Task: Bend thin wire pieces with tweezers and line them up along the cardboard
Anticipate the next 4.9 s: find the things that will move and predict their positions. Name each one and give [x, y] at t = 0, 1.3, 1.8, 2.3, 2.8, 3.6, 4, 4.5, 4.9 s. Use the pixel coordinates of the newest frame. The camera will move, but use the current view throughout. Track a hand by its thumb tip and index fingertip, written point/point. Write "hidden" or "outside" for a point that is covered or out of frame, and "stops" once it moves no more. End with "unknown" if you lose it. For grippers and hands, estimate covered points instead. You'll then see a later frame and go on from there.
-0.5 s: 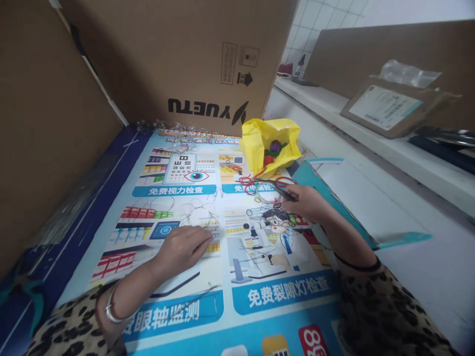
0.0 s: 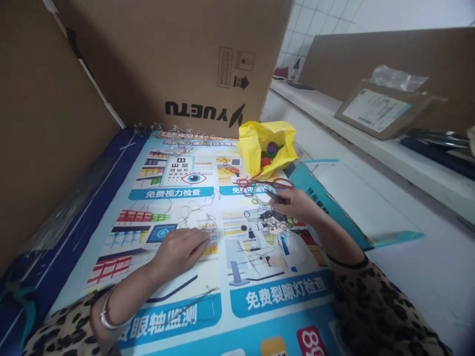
small yellow-handled pliers: [278, 199] [276, 199] [276, 200] [277, 196] [278, 197] [286, 201] [249, 174] [213, 179] [212, 181]
thin silver wire piece: hidden [268, 206] [265, 203] [267, 204] [266, 204] [239, 188] [202, 176] [198, 181] [198, 183]
left hand: [205, 243]/[209, 241] [266, 202]/[266, 206] [262, 204]/[258, 207] [269, 205]/[264, 208] [267, 206]/[261, 209] [239, 191]/[235, 194] [198, 182]/[194, 186] stops
right hand: [274, 206]/[272, 206] [273, 210]/[269, 204] [272, 211]/[268, 205] [273, 208]/[266, 200] [269, 205]/[269, 205] [279, 209]/[278, 206] [242, 174]/[233, 174] [202, 185]/[206, 187] [201, 188]/[205, 190]

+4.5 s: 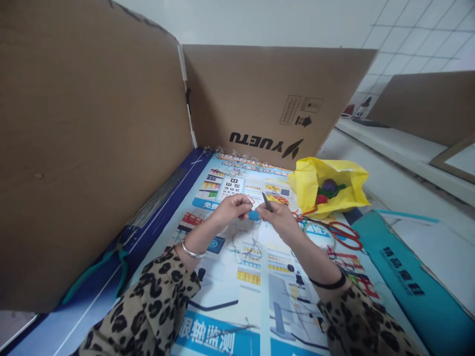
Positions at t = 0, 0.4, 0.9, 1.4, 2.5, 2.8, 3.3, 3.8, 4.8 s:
small yellow-handled pliers: [268, 206] [267, 207] [265, 209] [269, 207] [285, 218] [271, 220] [271, 218] [268, 218] [264, 226]
thin silver wire piece: [255, 205] [254, 206] [254, 209] [255, 205] [252, 205] [259, 211] [259, 213] [260, 213] [255, 207]
left hand: [254, 206]/[251, 208] [255, 205]/[251, 208] [255, 206]/[250, 209] [253, 204]/[253, 207] [250, 211]/[249, 214] [259, 213]/[258, 217] [260, 211]/[260, 213] [263, 215]/[264, 214] [251, 200]/[250, 202]
right hand: [258, 209]/[259, 212] [256, 211]/[258, 215] [255, 213]/[257, 216] [260, 208]/[257, 212] [270, 219]/[271, 226] [259, 222]/[261, 228] [258, 221]/[260, 227] [259, 222]/[262, 227] [265, 220]/[260, 240]

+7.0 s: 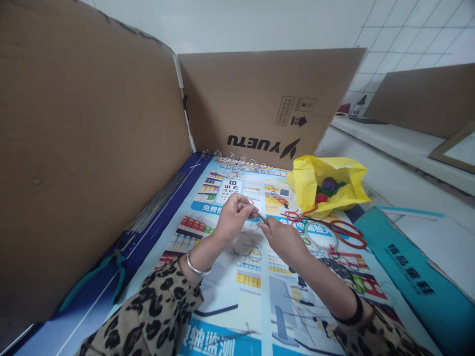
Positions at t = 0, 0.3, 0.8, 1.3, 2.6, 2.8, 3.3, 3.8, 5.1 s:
thin silver wire piece: [255, 207] [255, 207] [255, 205] [255, 207] [254, 207] [253, 207] [254, 211] [261, 216] [256, 209]
left hand: [255, 205]/[248, 204] [253, 204]/[247, 203] [254, 206]/[249, 205] [255, 209]/[251, 206] [253, 205]/[246, 202] [252, 205]/[246, 203] [253, 203]/[252, 207] [260, 213]/[259, 212] [255, 207]/[255, 207]
right hand: [261, 224]/[267, 226] [260, 224]/[265, 229] [260, 222]/[265, 234] [259, 224]/[263, 230] [259, 224]/[262, 234] [258, 222]/[263, 238] [263, 219]/[268, 233] [266, 216]/[270, 230] [259, 222]/[265, 237]

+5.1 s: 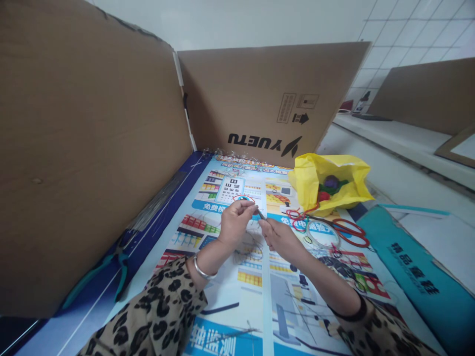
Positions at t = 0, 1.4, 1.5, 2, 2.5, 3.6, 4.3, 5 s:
left hand: [256, 206]/[256, 206] [254, 212]/[259, 216] [251, 213]/[257, 219] [251, 214]/[256, 218] [252, 213]/[254, 219] [241, 204]/[244, 209] [253, 212]/[256, 217] [253, 214]/[256, 219]
right hand: [261, 221]/[266, 236] [260, 221]/[267, 236] [259, 222]/[266, 237] [259, 220]/[265, 236] [259, 221]/[264, 235] [257, 226]/[263, 237] [259, 221]/[258, 230] [258, 222]/[257, 231]

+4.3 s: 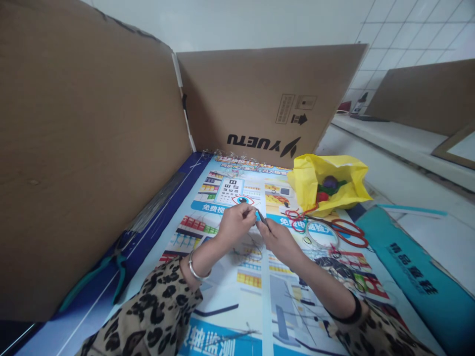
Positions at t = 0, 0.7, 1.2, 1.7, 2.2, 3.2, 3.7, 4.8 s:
thin silver wire piece: [256, 212] [256, 212] [255, 213] [255, 213] [253, 215] [253, 220] [262, 212] [249, 221]
left hand: [252, 213]/[255, 217] [253, 215]/[255, 220] [251, 215]/[254, 219] [252, 215]/[254, 221] [247, 216]/[250, 220] [252, 215]/[252, 219] [244, 213]/[239, 220] [232, 219]/[229, 224]
right hand: [258, 222]/[257, 230] [258, 222]/[257, 231] [257, 223]/[257, 232] [257, 223]/[258, 234] [258, 228]/[263, 237] [258, 231]/[264, 236] [264, 226]/[269, 231] [258, 226]/[252, 223]

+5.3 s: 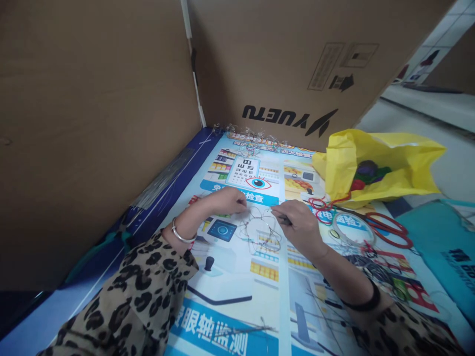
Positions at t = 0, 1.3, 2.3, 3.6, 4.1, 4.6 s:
small yellow-handled pliers: [284, 220] [291, 219] [288, 220] [282, 223] [281, 225] [275, 228]
thin silver wire piece: [267, 210] [273, 210] [272, 210] [265, 215] [264, 215] [259, 217]
left hand: [244, 209]/[244, 213] [251, 224]/[241, 224] [245, 225]/[237, 231] [251, 227]/[240, 225] [248, 223]/[241, 225] [248, 223]/[244, 228]
right hand: [280, 215]/[272, 211] [282, 214]/[278, 209] [282, 214]/[276, 211] [278, 217]/[270, 215] [277, 218]/[269, 216] [271, 219]/[264, 219]

